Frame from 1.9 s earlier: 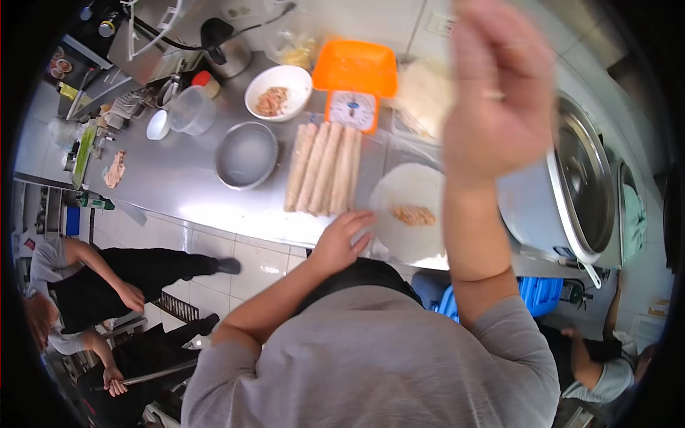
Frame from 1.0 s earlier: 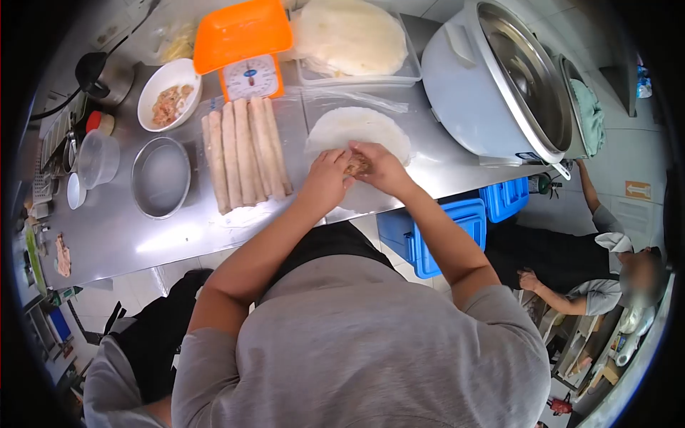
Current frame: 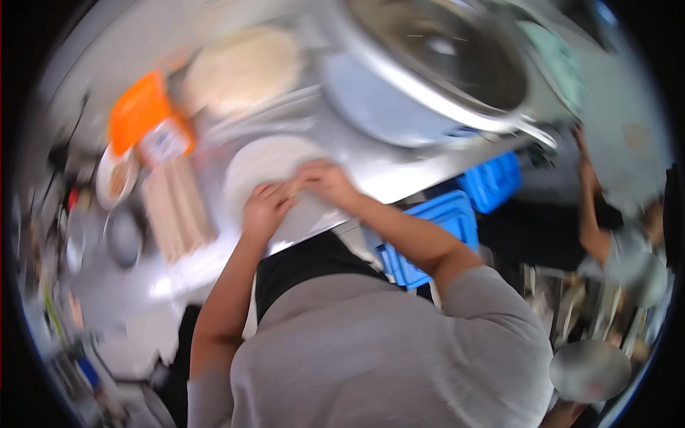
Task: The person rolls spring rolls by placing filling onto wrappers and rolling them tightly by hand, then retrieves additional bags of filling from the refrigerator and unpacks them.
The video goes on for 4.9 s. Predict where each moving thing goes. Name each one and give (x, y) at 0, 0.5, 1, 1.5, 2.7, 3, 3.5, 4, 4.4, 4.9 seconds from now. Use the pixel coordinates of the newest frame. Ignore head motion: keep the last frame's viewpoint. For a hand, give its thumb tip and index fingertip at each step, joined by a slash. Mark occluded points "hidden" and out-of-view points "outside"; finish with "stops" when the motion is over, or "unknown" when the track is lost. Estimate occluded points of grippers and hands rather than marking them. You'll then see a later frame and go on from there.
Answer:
portion of minced meat filling: (293, 187) (310, 182) (280, 198) (286, 192) (281, 195) (281, 194) (287, 193) (302, 189) (274, 199) (270, 202)
left hand: (291, 200)/(290, 187) (304, 194)/(301, 179) (272, 209)/(268, 196) (258, 216)/(254, 201) (278, 204)/(275, 191) (290, 201)/(286, 189) (316, 194)/(315, 183) (291, 202)/(290, 190) (270, 214)/(264, 196) (256, 217)/(251, 203)
right hand: (303, 186)/(298, 180) (317, 187)/(301, 165) (284, 204)/(283, 196) (267, 209)/(267, 203) (284, 198)/(273, 186) (301, 195)/(285, 174) (330, 185)/(314, 162) (347, 175)/(329, 147) (286, 202)/(272, 190) (278, 211)/(271, 193)

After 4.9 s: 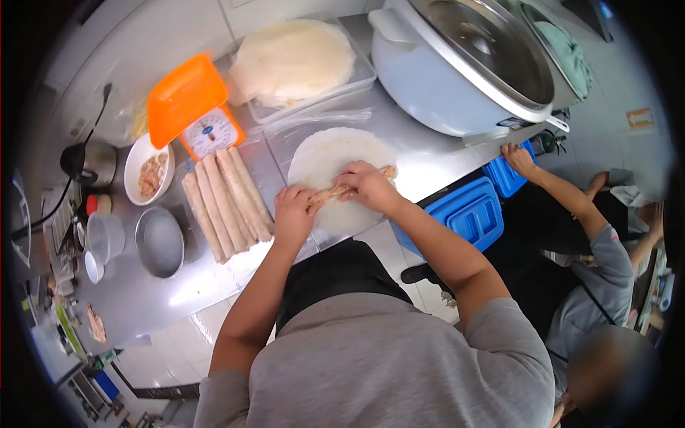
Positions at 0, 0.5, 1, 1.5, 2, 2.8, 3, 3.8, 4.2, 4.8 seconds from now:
round white spring roll wrapper: (340, 173) (340, 173) (340, 173) (343, 172) (329, 161) (336, 162) (332, 170) (349, 165) (314, 172) (182, 234)
portion of minced meat filling: (338, 190) (342, 189) (348, 187) (353, 187) hidden hidden hidden hidden hidden hidden
left hand: (320, 207)/(315, 193) (322, 207)/(318, 197) (332, 225)/(326, 213) (336, 221)/(333, 217) (304, 159)/(304, 145) (316, 143)/(335, 137) (318, 143)/(338, 136) (324, 153)/(330, 135) (311, 224)/(305, 202) (131, 318)/(125, 311)
right hand: (345, 199)/(338, 182) (343, 197)/(344, 195) (387, 172)/(388, 166) (387, 203)/(384, 195) (347, 172)/(339, 161) (313, 205)/(314, 189) (338, 205)/(342, 189) (357, 195)/(356, 178) (352, 170)/(357, 160) (156, 269)/(155, 239)

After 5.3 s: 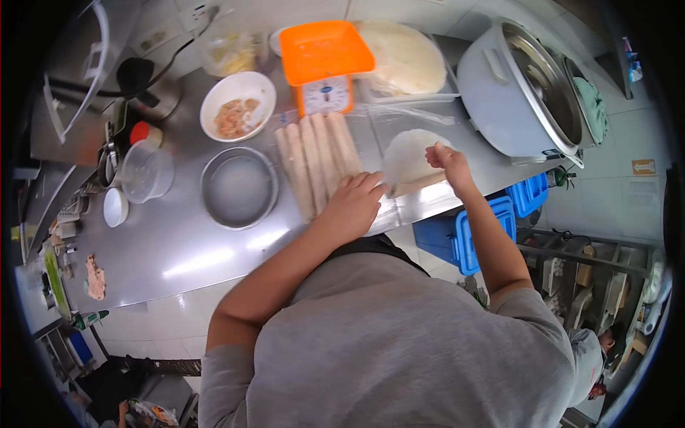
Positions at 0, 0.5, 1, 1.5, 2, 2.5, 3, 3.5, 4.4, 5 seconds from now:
round white spring roll wrapper: (415, 165) (439, 158) (432, 164) (429, 169) (427, 177) (441, 177) (453, 170) (446, 164) (442, 148) (430, 137)
left hand: (378, 205)/(387, 189) (391, 185)/(391, 169) (392, 185)/(388, 169) (392, 184)/(387, 171) (428, 190)/(421, 180) (406, 202)/(403, 194) (427, 196)/(434, 183) (424, 179)/(429, 167) (420, 163)/(424, 149) (407, 149)/(410, 128)
right hand: (435, 143)/(427, 151) (421, 165)/(419, 131) (423, 169)/(417, 136) (438, 166)/(433, 133) (440, 188)/(439, 175) (457, 188)/(456, 181) (448, 190)/(445, 182) (444, 168)/(443, 161) (440, 155)/(433, 145) (429, 144)/(420, 131)

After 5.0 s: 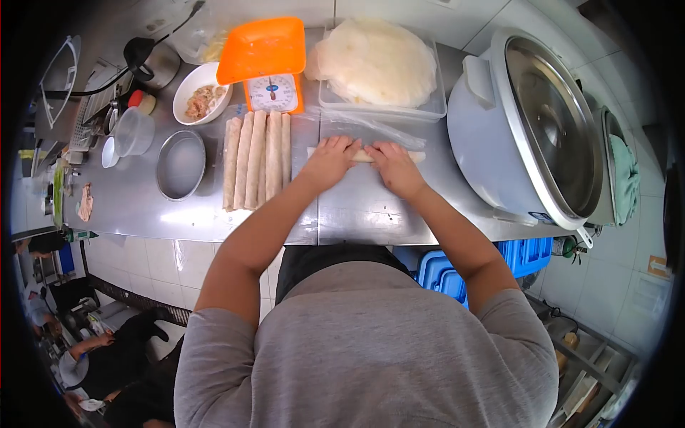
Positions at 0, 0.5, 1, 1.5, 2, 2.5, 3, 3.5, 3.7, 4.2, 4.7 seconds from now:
round white spring roll wrapper: (364, 155) (368, 146) (373, 144) (365, 165) (340, 179) (292, 196) (281, 144) (230, 150) (218, 160) (207, 202) (226, 207)
left hand: (348, 165)/(359, 142) (368, 120)/(364, 97) (403, 161)/(400, 158) (399, 188)/(381, 188) (371, 193)/(367, 192) (289, 183)/(293, 189) (201, 121)/(213, 106) (207, 159)/(211, 150) (198, 172)/(199, 171) (190, 190)/(184, 195) (217, 215)/(221, 210)
right hand: (376, 165)/(369, 148) (356, 167)/(349, 153) (378, 231)/(395, 167) (439, 244)/(390, 155) (378, 267)/(376, 158) (289, 188)/(280, 143) (226, 169)/(231, 158) (153, 205)/(165, 157) (132, 207)/(155, 157) (131, 217)/(160, 173) (165, 236)/(184, 205)

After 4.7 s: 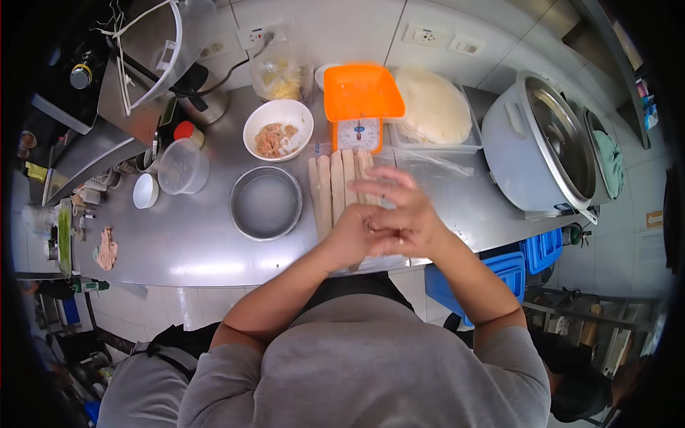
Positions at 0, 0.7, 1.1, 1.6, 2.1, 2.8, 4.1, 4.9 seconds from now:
round white spring roll wrapper: (359, 235) (318, 200) stops
ragged white spring roll wrapper: hidden hidden (438, 102) (465, 195) (457, 216) (464, 207) (421, 194) (421, 194)
portion of minced meat filling: hidden hidden hidden hidden hidden hidden (280, 148) (357, 87)
left hand: (401, 233)/(400, 229) (318, 207)/(302, 179) (347, 223)/(340, 210) (423, 198)/(419, 188) (420, 197)/(414, 190) (435, 228)/(429, 198) (236, 235)/(223, 215) (262, 228)/(257, 208)
right hand: (370, 256)/(372, 227) (402, 167)/(414, 142) (413, 104)/(414, 98) (475, 232)/(471, 224) (461, 197)/(462, 186) (464, 214)/(458, 201) (271, 139)/(270, 132) (361, 88)/(363, 73)

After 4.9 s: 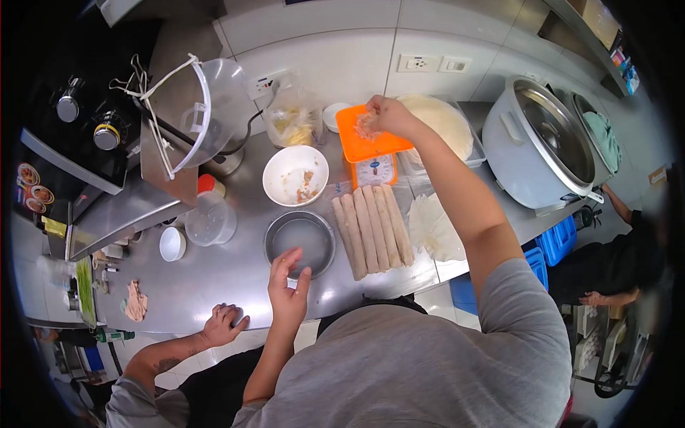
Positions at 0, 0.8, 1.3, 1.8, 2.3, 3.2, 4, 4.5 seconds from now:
portion of minced meat filling: (367, 125) (368, 126) (373, 125) (373, 127) (373, 127) (369, 126) (462, 232) (459, 233)
left hand: (307, 270)/(300, 253) (312, 268)/(307, 251) (321, 264)/(316, 247) (326, 265)/(322, 249) (304, 274)/(299, 261) (341, 266)/(336, 252) (459, 239)/(458, 221) (454, 238)/(454, 226)
right hand: (372, 127)/(371, 112) (373, 115)/(370, 110) (380, 104)/(370, 99) (350, 98)/(342, 91) (294, 175)/(289, 175) (363, 125)/(361, 124) (469, 234)/(465, 217) (466, 234)/(461, 223)

